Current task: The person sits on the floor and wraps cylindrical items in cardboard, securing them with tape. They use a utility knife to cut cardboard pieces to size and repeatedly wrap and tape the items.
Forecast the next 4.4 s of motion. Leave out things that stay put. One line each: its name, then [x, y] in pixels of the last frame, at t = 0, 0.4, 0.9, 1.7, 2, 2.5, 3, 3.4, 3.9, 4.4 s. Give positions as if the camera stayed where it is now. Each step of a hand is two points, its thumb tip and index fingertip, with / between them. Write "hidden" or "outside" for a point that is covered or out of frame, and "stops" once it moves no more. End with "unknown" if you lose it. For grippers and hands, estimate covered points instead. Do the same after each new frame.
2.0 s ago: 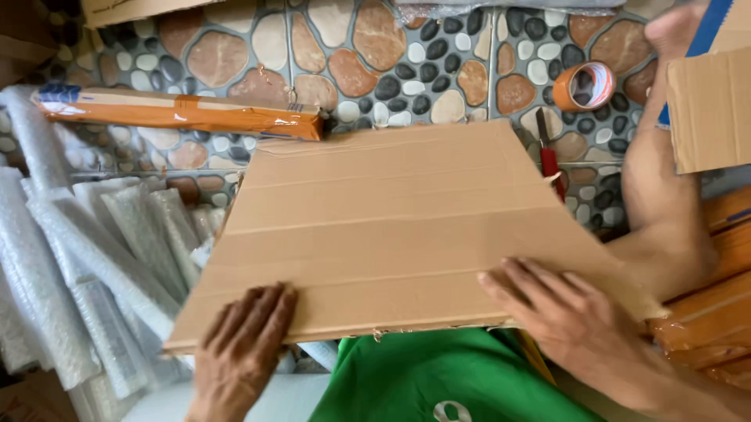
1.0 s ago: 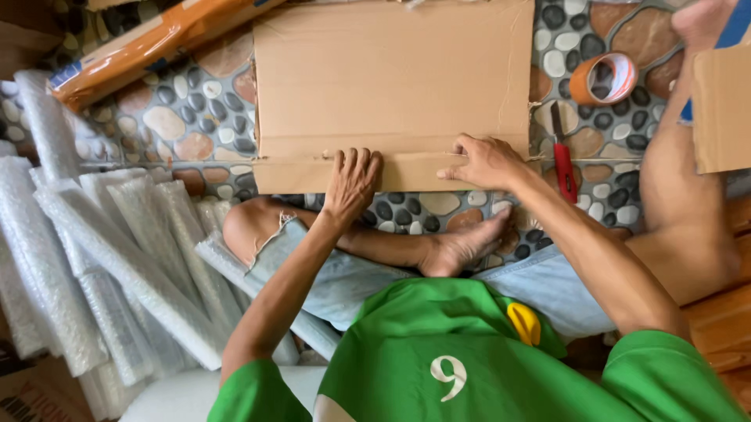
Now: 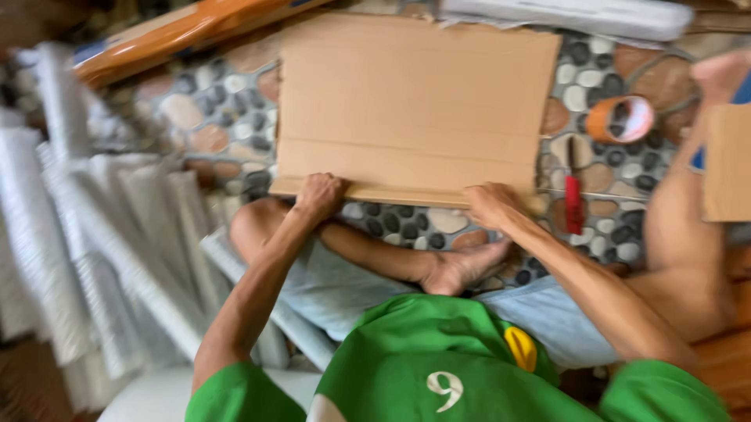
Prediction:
brown cardboard sheet with blue print: [413, 108] [407, 111] [400, 132] [411, 126] [408, 129] [397, 119] [405, 119] [402, 140] [406, 130] [402, 119]
left hand: [342, 191]/[342, 192] [352, 206]/[353, 194] [352, 211]/[347, 192] [394, 215]/[378, 194] [396, 208]/[381, 194] [400, 177]/[383, 162] [393, 196]/[383, 152] [393, 223]/[385, 181] [397, 205]/[398, 165] [430, 171]/[404, 135]
right hand: [464, 207]/[468, 206] [461, 217]/[471, 205] outside [510, 202]/[498, 172] [524, 212]/[502, 188] [464, 198]/[474, 178] [447, 190]/[467, 160] [441, 224]/[452, 189] [428, 200]/[451, 169] [443, 131]/[477, 131]

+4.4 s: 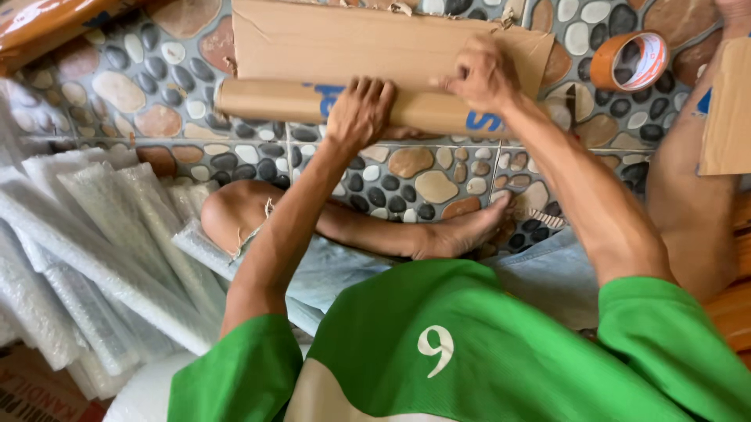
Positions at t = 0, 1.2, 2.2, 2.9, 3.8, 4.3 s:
brown cardboard sheet with blue print: [381, 73] [389, 70] [428, 42] [407, 13] [404, 98] [405, 101]
orange tape roll: [629, 62] [629, 62] [629, 62] [629, 62] [423, 145] [425, 150]
left hand: [419, 135]/[385, 94] [416, 71]/[376, 60] [438, 84]/[389, 51] [442, 21]/[399, 14] [396, 109]/[389, 83] [398, 107]/[391, 82]
right hand: [432, 83]/[471, 80] [418, 99]/[445, 54] [451, 108]/[496, 68] [421, 154]/[440, 119] [431, 170]/[443, 129] [435, 180]/[442, 188]

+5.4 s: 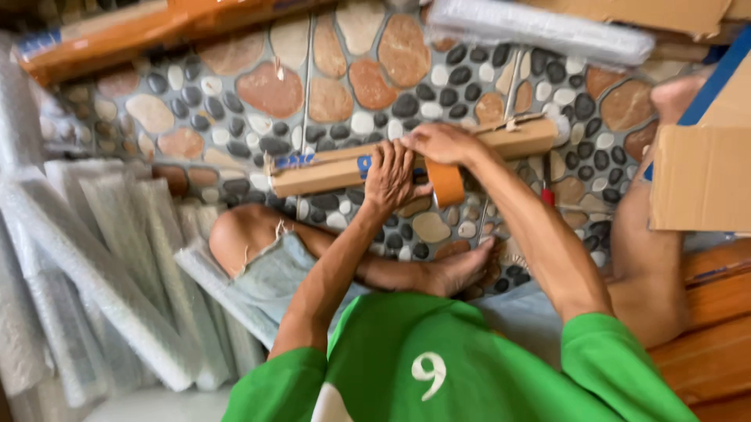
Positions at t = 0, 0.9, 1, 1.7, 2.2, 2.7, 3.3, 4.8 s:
brown cardboard sheet with blue print: [411, 158] [484, 169] [496, 196] [381, 187] [367, 180] [371, 177] [384, 165] [308, 175]
orange tape roll: [444, 181] [495, 204] [484, 207] [404, 233] [412, 230] [521, 209] [559, 230] [466, 226]
left hand: [437, 191]/[406, 146] [477, 222]/[455, 195] [480, 227]/[465, 212] [410, 218]/[410, 153] [384, 193]/[380, 160] [381, 174]/[376, 154] [466, 200]/[479, 154] [344, 185]/[325, 153]
right hand: [402, 140]/[408, 142] [482, 211]/[484, 201] [476, 211]/[480, 201] [399, 216]/[404, 219] [399, 246]/[408, 235] [489, 198]/[504, 208] [547, 205]/[529, 204] [441, 221]/[460, 230]

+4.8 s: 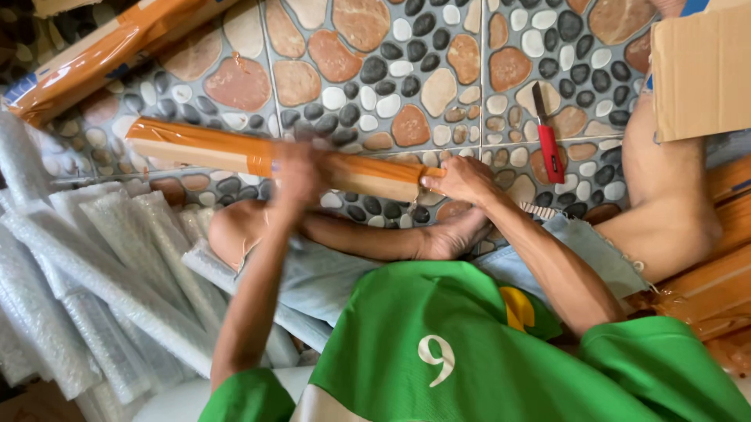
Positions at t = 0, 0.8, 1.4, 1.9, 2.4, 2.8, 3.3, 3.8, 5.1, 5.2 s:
brown cardboard sheet with blue print: [279, 161] [455, 51] [355, 84] [285, 142] [296, 149] [306, 169] [280, 158] [229, 161] [38, 107] [38, 107]
orange tape roll: [446, 181] outside [304, 3] [473, 164] [463, 167] [476, 188] [481, 181] [475, 182] [583, 61] [583, 61]
red utility knife: [547, 138] [547, 138] [547, 138] [547, 138] [547, 138] [547, 138] [533, 212] [491, 171] [515, 97] [514, 102]
left hand: [320, 165]/[290, 135] outside outside [120, 102]/[135, 96] [419, 179]/[423, 127] [425, 200]/[437, 156] [403, 184]/[425, 171] [359, 170]/[373, 163] outside outside
right hand: [420, 180]/[445, 186] outside [301, 6]/[315, 13] [453, 168]/[486, 170] [445, 167]/[472, 171] [465, 169]/[480, 152] [518, 191]/[503, 173] [478, 167]/[476, 148] [506, 94]/[518, 79] [504, 98]/[516, 85]

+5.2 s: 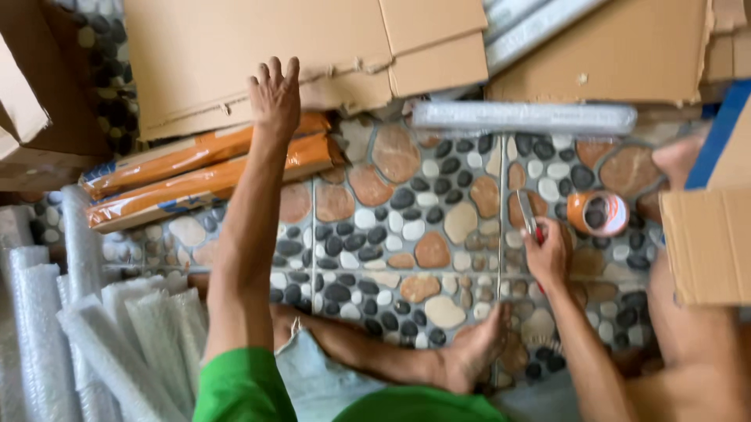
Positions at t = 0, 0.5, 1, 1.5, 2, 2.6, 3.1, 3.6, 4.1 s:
red utility knife: [535, 234] [536, 232] [546, 249] [507, 266] [482, 212] [486, 238] [476, 266] [462, 306] [478, 269]
large cardboard sheet with torn edge: [311, 91] [314, 79] [322, 218] [319, 219] [322, 225] [311, 231] [314, 237] [309, 236] [306, 234]
small cardboard flap piece: hidden hidden [466, 174] [476, 221] [508, 236] [511, 240] [508, 243] [505, 244] [517, 243]
left hand: [285, 103]/[295, 70] [264, 91]/[273, 76] [327, 322]/[329, 312] [445, 160]/[422, 131] [471, 168]/[457, 174] [479, 176]/[464, 188] [478, 178]/[463, 186] [479, 184]/[463, 176] [491, 184]/[475, 192]
right hand: [525, 230]/[537, 219] [526, 230]/[538, 220] [539, 219]/[546, 217] [507, 244]/[505, 243] [478, 199]/[483, 200] [488, 204]/[481, 196] [485, 243]/[479, 235] [458, 279]/[461, 278] [474, 227]/[472, 227]

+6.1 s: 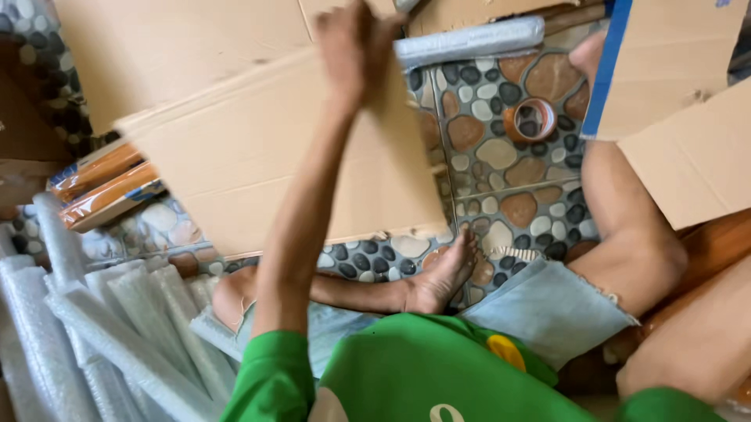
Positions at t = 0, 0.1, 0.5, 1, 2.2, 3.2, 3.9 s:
large cardboard sheet with torn edge: [293, 158] [318, 170] [323, 168] [335, 167] [353, 179] [354, 195] [359, 180]
left hand: [388, 20]/[367, 19] [439, 62]/[408, 27] [289, 262]/[296, 206] [283, 266]/[287, 221] [313, 236]/[307, 213] [295, 244]/[299, 226] [303, 254]/[304, 244]

